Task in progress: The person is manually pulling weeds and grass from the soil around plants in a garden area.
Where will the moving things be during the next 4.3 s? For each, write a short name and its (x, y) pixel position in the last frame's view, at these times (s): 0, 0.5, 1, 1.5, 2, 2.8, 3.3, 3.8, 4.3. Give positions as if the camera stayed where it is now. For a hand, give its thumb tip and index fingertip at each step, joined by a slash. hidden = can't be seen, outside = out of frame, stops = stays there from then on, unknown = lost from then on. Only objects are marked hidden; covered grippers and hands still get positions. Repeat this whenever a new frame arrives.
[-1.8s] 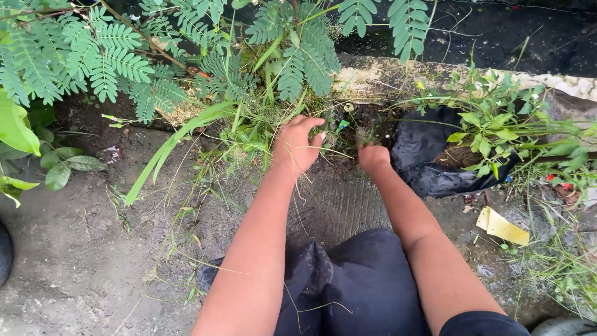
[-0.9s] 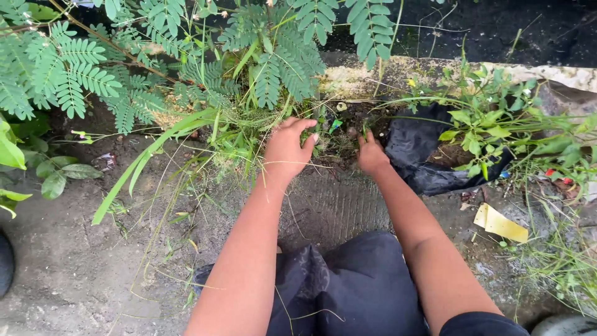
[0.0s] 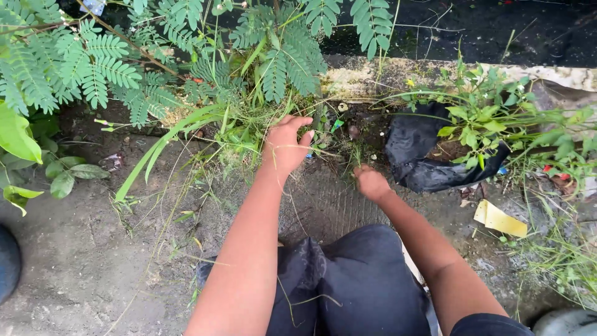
small tuft of weeds: (357, 157) (349, 145) (360, 139) (330, 152) (322, 137) (321, 120) (355, 145) (357, 138) (343, 156)
left hand: (307, 137)/(311, 122) (309, 138)/(313, 123) (310, 138)/(313, 123) (306, 138)/(311, 123) (300, 137)/(307, 123) (288, 140)/(292, 125) (278, 153)/(274, 136) (287, 143)/(284, 131) (288, 137)/(286, 125)
right hand: (360, 179)/(360, 176) (352, 160)/(348, 148) (363, 152)/(360, 150) (326, 162)/(330, 155) (318, 152)/(320, 153) (323, 134)/(323, 138) (350, 161)/(356, 157) (352, 152)/(353, 152) (348, 169)/(343, 166)

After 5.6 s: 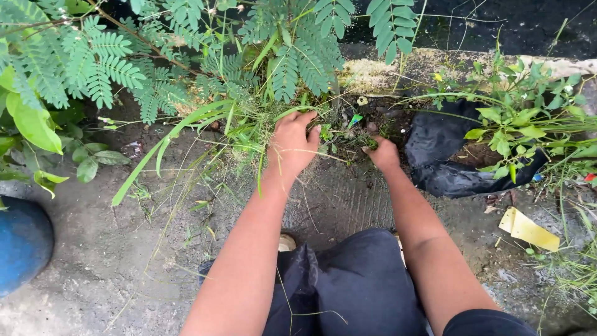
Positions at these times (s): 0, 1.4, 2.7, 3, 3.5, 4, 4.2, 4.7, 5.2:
small tuft of weeds: (369, 141) (407, 187) hidden hidden hidden hidden hidden hidden hidden
left hand: (316, 129)/(315, 114) (324, 122)/(330, 112) (519, 178)/(534, 161) (495, 185)/(513, 164) (494, 180)/(521, 154) (499, 185)/(518, 164) (505, 181)/(525, 170) (510, 187)/(527, 181) (502, 183)/(517, 172)
right hand: (364, 154)/(371, 142) (403, 190)/(407, 188) outside (566, 216)/(564, 206) (505, 155)/(539, 151) (497, 165)/(503, 164) (500, 170)/(498, 177) (509, 181)/(507, 186) (514, 176)/(521, 187)

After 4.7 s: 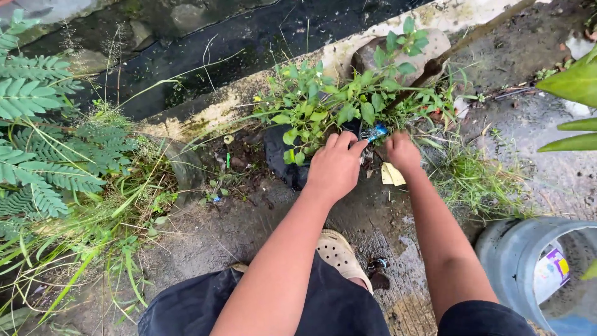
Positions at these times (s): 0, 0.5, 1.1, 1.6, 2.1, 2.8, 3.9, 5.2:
handful of thin green weeds: hidden hidden hidden hidden hidden hidden (425, 112) (388, 119)
left hand: (354, 157)/(364, 145) (349, 157)/(356, 141) (353, 159)/(361, 142) (341, 152)/(343, 130) (343, 153)/(345, 131) (344, 156)/(346, 133) (358, 156)/(362, 134) (358, 152)/(361, 130)
right hand: (386, 139)/(389, 143) (393, 131)/(406, 135) (366, 140)/(364, 128) (345, 120)/(351, 124) (398, 137)/(394, 140) (340, 129)/(340, 121) (404, 127)/(406, 123) (374, 135)/(381, 130)

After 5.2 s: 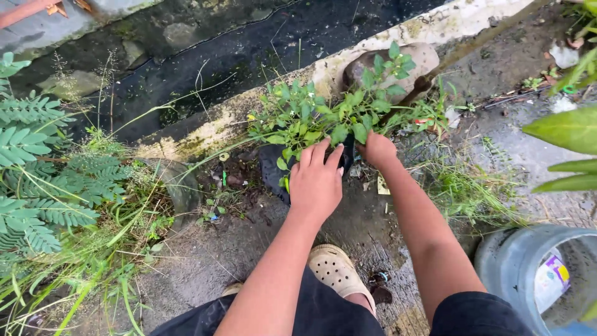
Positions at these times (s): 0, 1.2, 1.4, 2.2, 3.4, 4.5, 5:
handful of thin green weeds: (371, 133) (380, 131) (377, 127) (381, 166) (376, 128) (389, 182) (397, 178)
left hand: (337, 173)/(340, 150) (336, 177)/(339, 154) (336, 176)/(337, 154) (335, 177)/(338, 154) (330, 176)/(332, 153) (317, 176)/(323, 155) (307, 171)/(311, 151)
right hand: (359, 149)/(365, 144) (365, 148)/(377, 132) (362, 142)/(369, 129) (379, 162)/(393, 165) (358, 135)/(362, 142) (375, 195)/(397, 187) (394, 207)/(397, 194)

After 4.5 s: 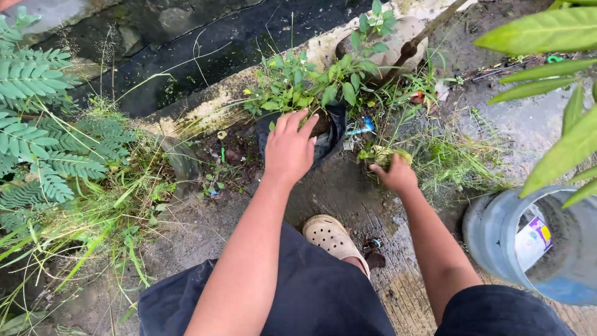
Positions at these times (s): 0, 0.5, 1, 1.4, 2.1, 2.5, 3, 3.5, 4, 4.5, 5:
clump of long grass: (110, 196) (110, 196) (110, 196) (110, 196) (110, 196) (110, 196) (110, 196) (110, 196) (109, 213) (131, 208) (134, 198)
handful of thin green weeds: (382, 155) (391, 152) (450, 137) hidden hidden hidden hidden hidden hidden hidden hidden
sprig of leafy weeds: (415, 93) (415, 93) (415, 93) (415, 72) (421, 115) (442, 156) hidden hidden hidden hidden hidden
left hand: (310, 140)/(316, 120) (301, 135)/(304, 116) (317, 124)/(317, 101) (311, 115)/(309, 93) (316, 122)/(317, 99) (264, 134)/(264, 108) (200, 194)/(198, 174) (171, 195)/(172, 178) (132, 238)/(116, 223) (172, 222)/(176, 208) (155, 224)/(150, 204)
right hand: (369, 167)/(391, 160) (388, 180)/(391, 168) (458, 126)/(457, 115) (406, 92)/(413, 78) (417, 133)/(419, 144) (453, 155)/(457, 160) (362, 129)/(363, 120) (194, 138)/(195, 137) (152, 212)/(151, 209) (191, 158)/(195, 154) (197, 183)/(196, 180)

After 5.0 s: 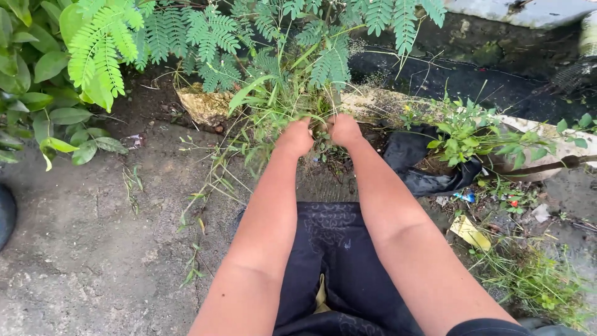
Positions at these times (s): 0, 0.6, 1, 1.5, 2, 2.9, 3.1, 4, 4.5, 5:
clump of long grass: (282, 112) (278, 107) (278, 104) (278, 108) (275, 115) (276, 104) (277, 106) (273, 88) (278, 87) (276, 104)
left hand: (309, 136)/(309, 122) (306, 133)/(307, 116) (304, 133)/(304, 116) (305, 141)/(304, 123) (305, 144)/(299, 127) (299, 139)/(298, 122) (296, 143)/(294, 124) (303, 103)/(301, 116) (333, 96)/(335, 101) (310, 119)/(308, 114)
right hand: (329, 134)/(327, 132) (343, 98)/(340, 98) (326, 122)/(327, 127) (370, 95)/(364, 100) (331, 112)/(338, 117) (323, 136)/(329, 141) (320, 134)/(326, 140) (326, 111)/(327, 117) (328, 99)/(327, 105) (328, 116)/(333, 115)

